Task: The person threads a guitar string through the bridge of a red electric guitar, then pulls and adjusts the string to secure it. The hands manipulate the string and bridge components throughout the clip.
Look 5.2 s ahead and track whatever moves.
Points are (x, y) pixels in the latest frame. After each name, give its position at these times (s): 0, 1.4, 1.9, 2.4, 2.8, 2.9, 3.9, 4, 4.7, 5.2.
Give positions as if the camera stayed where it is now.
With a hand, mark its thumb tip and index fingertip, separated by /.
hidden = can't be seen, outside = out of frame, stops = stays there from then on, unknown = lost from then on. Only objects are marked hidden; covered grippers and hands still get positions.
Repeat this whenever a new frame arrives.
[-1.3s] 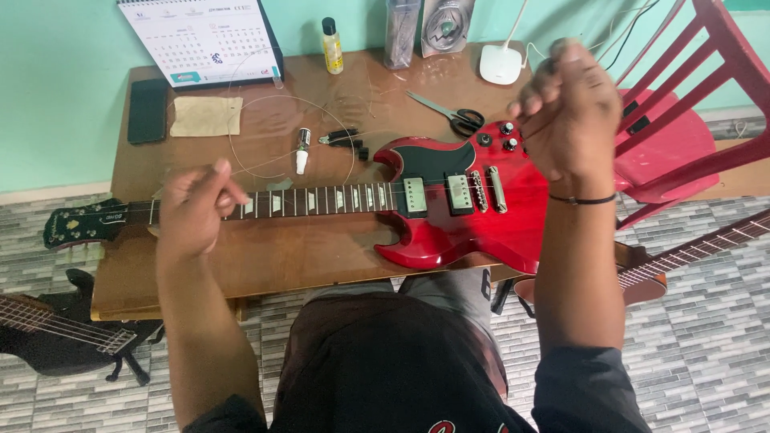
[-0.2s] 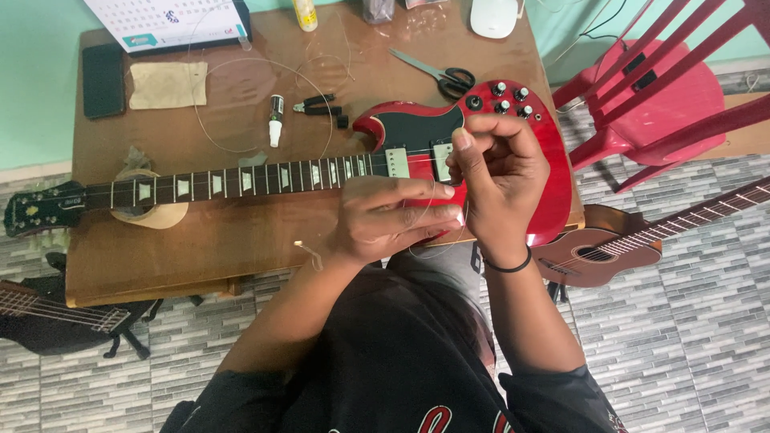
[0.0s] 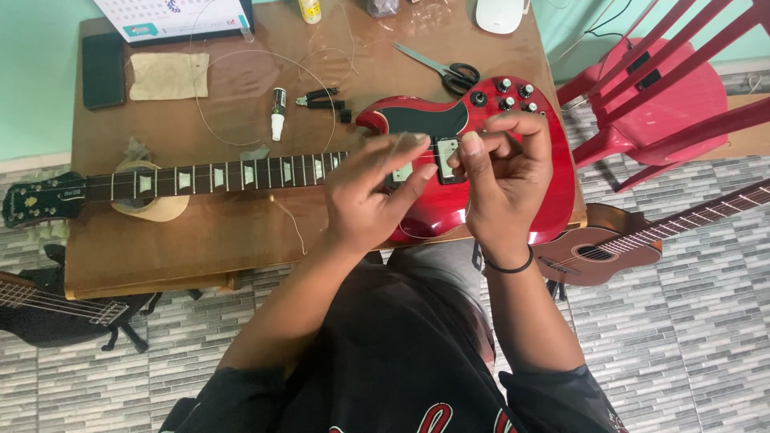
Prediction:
thin metal guitar string with ball end: (421, 156) (401, 151) (396, 154) (401, 161) (398, 158) (394, 158) (353, 171) (354, 174) (437, 188) (479, 189)
left hand: (435, 169)/(431, 144) (397, 168)/(394, 150) (399, 162)/(396, 158) (390, 163)/(393, 166) (386, 163)/(390, 165) (386, 162)/(388, 165) (340, 173)/(342, 185) (341, 173)/(345, 180) (413, 200)/(407, 196) (446, 186)/(442, 183)
right hand: (471, 136)/(490, 124) (424, 155)/(425, 153) (417, 156)/(414, 155) (412, 159)/(405, 159) (414, 154)/(404, 158) (413, 152)/(405, 157) (375, 162)/(374, 170) (377, 157)/(375, 166) (487, 142)/(487, 144) (515, 157)/(518, 156)

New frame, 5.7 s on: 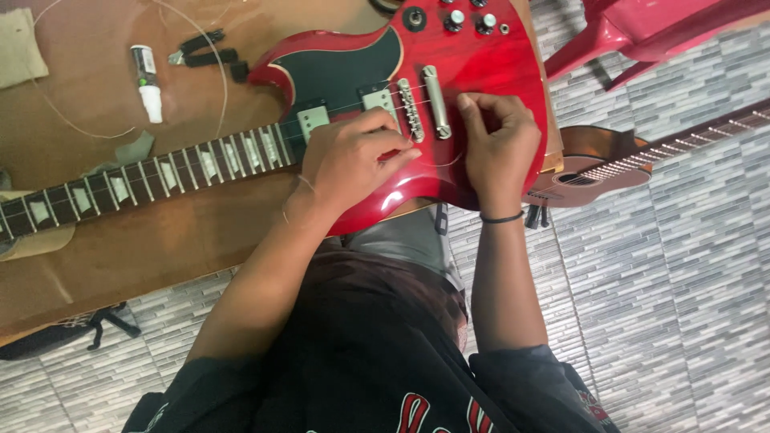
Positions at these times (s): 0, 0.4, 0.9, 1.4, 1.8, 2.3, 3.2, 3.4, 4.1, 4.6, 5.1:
thin metal guitar string with ball end: (440, 165) (437, 158) (435, 158) (442, 157) (444, 152) (441, 153) (433, 151) (433, 151) (454, 144) (451, 147) (482, 139)
left hand: (417, 152)/(406, 153) (418, 146)/(410, 147) (419, 145)/(411, 149) (427, 153)/(411, 144) (421, 157)/(406, 151) (411, 156)/(402, 149) (403, 153)/(403, 149) (404, 152)/(403, 149) (449, 208)/(421, 158) (395, 153)/(385, 130) (422, 122)/(414, 122)
right hand: (464, 100)/(468, 98) (457, 100)/(459, 105) (456, 103)/(456, 110) (453, 108)/(456, 112) (452, 108)/(454, 109) (451, 104)/(451, 103) (456, 126)/(450, 90) (438, 157)/(448, 121) (475, 111)/(487, 102) (462, 82)/(484, 89) (465, 91)/(490, 93)

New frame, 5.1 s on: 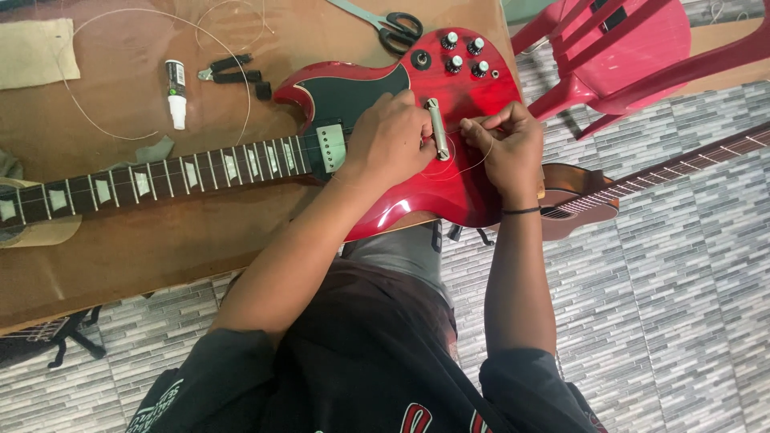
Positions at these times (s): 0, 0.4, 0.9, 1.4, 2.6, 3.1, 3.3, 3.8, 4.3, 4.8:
thin metal guitar string with ball end: (479, 162) (463, 163) (457, 150) (463, 147) (466, 161) (459, 147) (455, 142) (465, 151) (425, 127) (392, 118)
left hand: (427, 144)/(421, 143) (430, 139)/(424, 131) (431, 145)/(428, 130) (426, 142)/(426, 134) (424, 132)/(427, 127) (427, 131)/(429, 133) (427, 133)/(428, 136) (405, 132)/(410, 128) (383, 78)/(375, 83) (329, 44)/(328, 41)
right hand: (465, 122)/(485, 125) (458, 137)/(475, 127) (444, 149)/(452, 129) (459, 132)/(463, 130) (449, 135)/(454, 120) (450, 135)/(452, 121) (458, 130)/(465, 119) (473, 119)/(477, 120) (438, 134)/(453, 143) (510, 123)/(495, 157)

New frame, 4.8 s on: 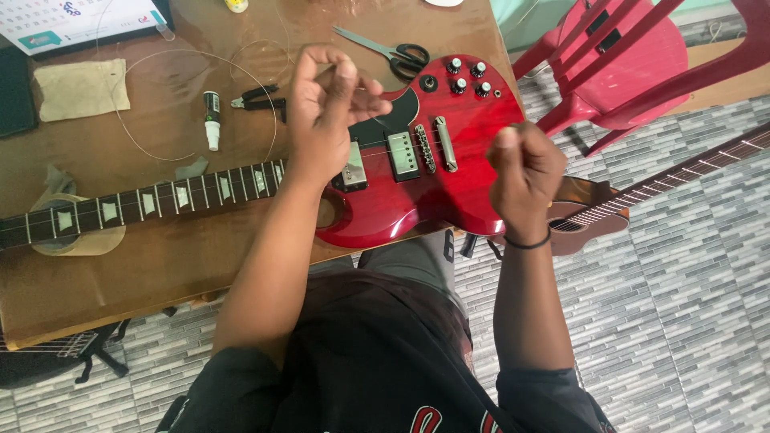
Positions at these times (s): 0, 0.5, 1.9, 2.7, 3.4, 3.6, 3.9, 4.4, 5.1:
thin metal guitar string with ball end: (403, 130) (385, 153) (421, 161) (387, 157) (429, 145) (467, 141) (442, 144) (472, 137) (532, 145)
left hand: (349, 69)/(348, 67) (354, 69)/(355, 74) (350, 88)/(393, 116) (298, 109)/(358, 151) (381, 107)/(414, 147) (386, 108)/(416, 147) (387, 108)/(417, 146) (457, 144)/(464, 134) (480, 157)/(480, 139)
right hand: (508, 132)/(496, 163) (410, 169)/(397, 153) (427, 165)/(432, 139) (384, 176)/(414, 156) (460, 156)/(461, 156) (493, 135)/(484, 142) (462, 142)/(467, 133) (481, 125)/(499, 129) (632, 116)/(638, 148)

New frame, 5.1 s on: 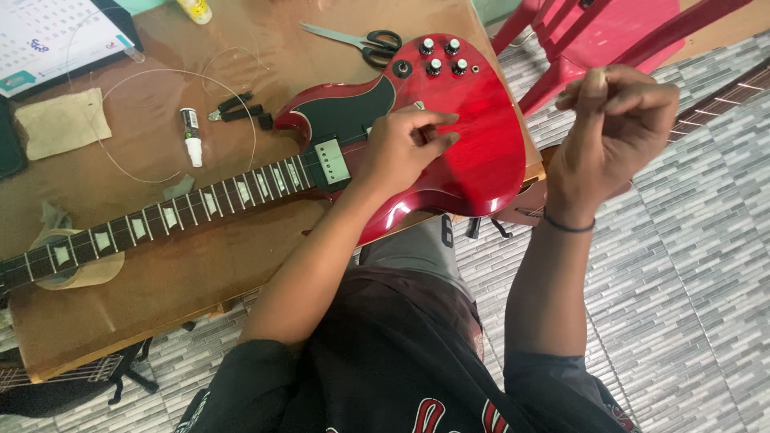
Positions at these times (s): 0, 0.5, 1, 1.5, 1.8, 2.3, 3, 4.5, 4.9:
thin metal guitar string with ball end: (505, 118) (475, 108) (456, 109) (479, 124) (494, 127) (494, 126) (467, 122) (436, 131) (436, 133)
left hand: (457, 137)/(455, 119) (468, 112)/(468, 105) (442, 95)/(446, 81) (400, 106)/(386, 134) (464, 130)/(451, 129) (476, 113)/(471, 113) (399, 79)/(417, 84) (417, 133)/(421, 138) (405, 130)/(402, 133)
right hand: (602, 74)/(612, 106) (475, 129)/(484, 109) (484, 97)/(460, 112) (671, 103)/(628, 118) (692, 106)/(638, 137) (545, 109)/(558, 99) (553, 81)/(526, 110) (450, 137)/(446, 133) (441, 138)/(442, 138)

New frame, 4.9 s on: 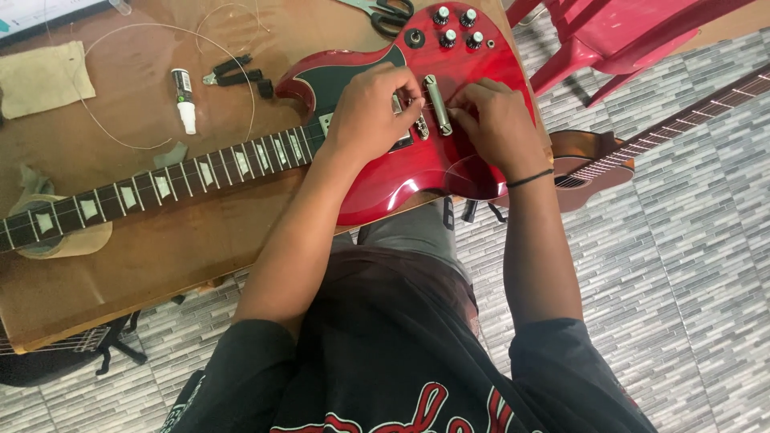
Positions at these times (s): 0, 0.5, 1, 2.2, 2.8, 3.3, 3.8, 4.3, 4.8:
thin metal guitar string with ball end: (450, 106) (475, 122) (477, 116) (474, 93) (470, 107) (473, 111) (464, 91) (453, 102) (457, 81)
left hand: (419, 101)/(416, 104) (428, 110)/(425, 116) (435, 117)/(437, 118) (424, 111)/(422, 122) (448, 106)/(442, 100) (448, 74)/(443, 96) (446, 76)/(443, 82) (461, 81)/(456, 82) (454, 66)/(458, 41)
right hand: (454, 112)/(455, 113) (488, 101)/(489, 105) (499, 93)/(497, 103) (511, 77)/(505, 78) (523, 81)/(516, 79) (502, 89)/(502, 93) (490, 90)/(483, 69) (458, 92)/(464, 74) (465, 80)/(467, 84)

